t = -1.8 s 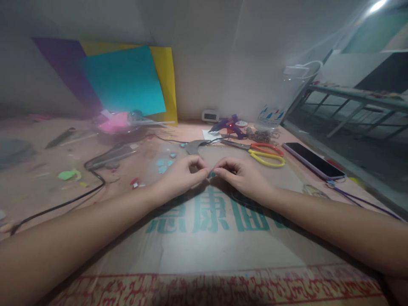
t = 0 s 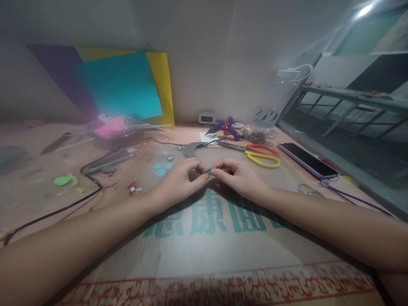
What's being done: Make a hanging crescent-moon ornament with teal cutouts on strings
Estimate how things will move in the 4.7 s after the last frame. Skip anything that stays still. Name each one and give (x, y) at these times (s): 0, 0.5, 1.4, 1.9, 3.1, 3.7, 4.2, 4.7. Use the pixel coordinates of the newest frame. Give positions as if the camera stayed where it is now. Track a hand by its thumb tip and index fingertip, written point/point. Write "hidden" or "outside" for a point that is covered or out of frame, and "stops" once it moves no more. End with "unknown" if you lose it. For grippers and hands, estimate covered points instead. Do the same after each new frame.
left hand: (206, 175)/(203, 178) (207, 169)/(204, 174) (209, 175)/(207, 175) (207, 175)/(204, 179) (205, 172)/(203, 176) (206, 174)/(203, 178) (206, 169)/(203, 175) (205, 164)/(201, 172)
right hand: (211, 171)/(211, 175) (211, 169)/(213, 174) (211, 175)/(211, 179) (210, 178)/(208, 181) (211, 170)/(213, 175) (211, 172)/(212, 177) (210, 170)/(211, 174) (221, 159)/(217, 169)

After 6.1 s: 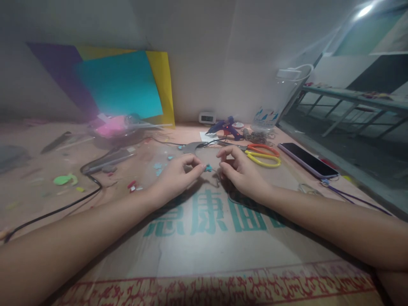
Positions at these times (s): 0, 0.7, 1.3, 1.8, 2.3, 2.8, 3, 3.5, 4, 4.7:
small teal cutout: (208, 167) (209, 169) (209, 174) (209, 172) (208, 169) (206, 165) (206, 165) (206, 167) (205, 165) (203, 161)
long gray string: (216, 175) hidden hidden hidden (229, 196) (229, 192) stops
left hand: (206, 165)/(202, 173) (206, 166)/(203, 173) (207, 172)/(205, 174) (206, 170)/(205, 174) (205, 165)/(201, 172) (203, 162)/(200, 170) (203, 163)/(200, 170) (204, 164)/(201, 171) (203, 162)/(200, 168) (202, 159)/(198, 165)
right hand: (222, 164)/(219, 159) (212, 169)/(213, 173) (212, 175)/(213, 178) (212, 173)/(213, 178) (211, 173)/(212, 176) (217, 159)/(217, 164) (212, 165)/(212, 169) (217, 157)/(219, 167) (235, 144)/(235, 148) (226, 157)/(231, 157)

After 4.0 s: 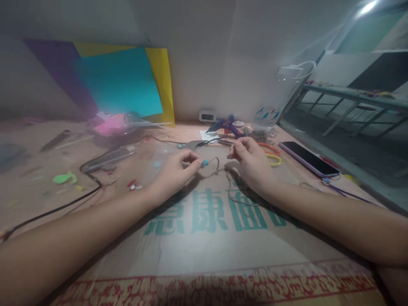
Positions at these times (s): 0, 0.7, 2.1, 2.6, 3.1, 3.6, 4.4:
small teal cutout: (205, 163) (203, 159) (212, 169) (210, 164) stops
left hand: (203, 160)/(200, 167) (202, 157)/(199, 164) (209, 169)/(208, 174) (206, 166)/(203, 172) stops
right hand: (235, 142)/(236, 147) (227, 155)/(232, 156) (214, 165)/(215, 172) (213, 168)/(213, 172) (213, 167)/(213, 172) (231, 142)/(227, 141) (226, 132)/(228, 128)

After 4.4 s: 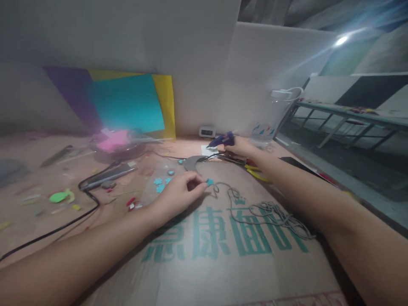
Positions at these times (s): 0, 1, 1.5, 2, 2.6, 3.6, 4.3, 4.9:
blue hot glue gun: (223, 140) hidden hidden hidden (244, 185) (243, 185) (254, 164) (223, 139)

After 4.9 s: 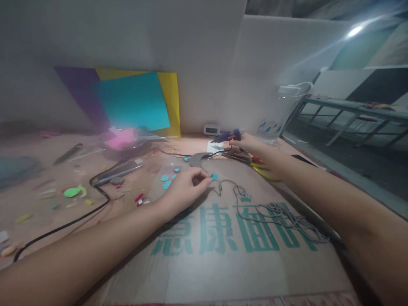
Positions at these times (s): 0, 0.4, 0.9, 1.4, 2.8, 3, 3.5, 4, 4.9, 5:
left hand: (210, 180)/(208, 185) (211, 178)/(208, 184) (210, 176)/(207, 182) (211, 181)/(210, 185) (215, 187)/(211, 190) (214, 184)/(213, 186) (213, 181)/(211, 187) stops
right hand: (228, 143)/(229, 143) (235, 144)/(238, 143) (217, 185)/(212, 169) (221, 181)/(223, 182) (218, 181)/(219, 186) (219, 181)/(220, 187) (221, 185)/(221, 177) (219, 181)/(218, 183) (219, 181)/(219, 187) (221, 179)/(220, 185)

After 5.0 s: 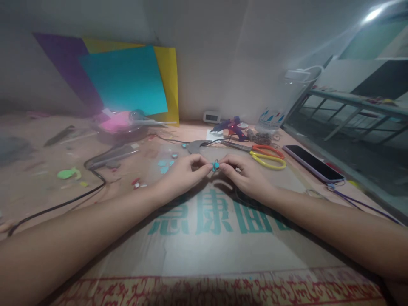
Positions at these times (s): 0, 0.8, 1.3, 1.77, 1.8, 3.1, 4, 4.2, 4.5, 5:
right hand: (220, 165)/(219, 172) (220, 169)/(214, 152) (220, 169)/(217, 168) (220, 170)/(215, 166) (220, 170)/(214, 166) (218, 168)/(219, 173) (219, 168)/(220, 173) (219, 168)/(219, 174) (218, 168)/(218, 173) (219, 167)/(217, 170)

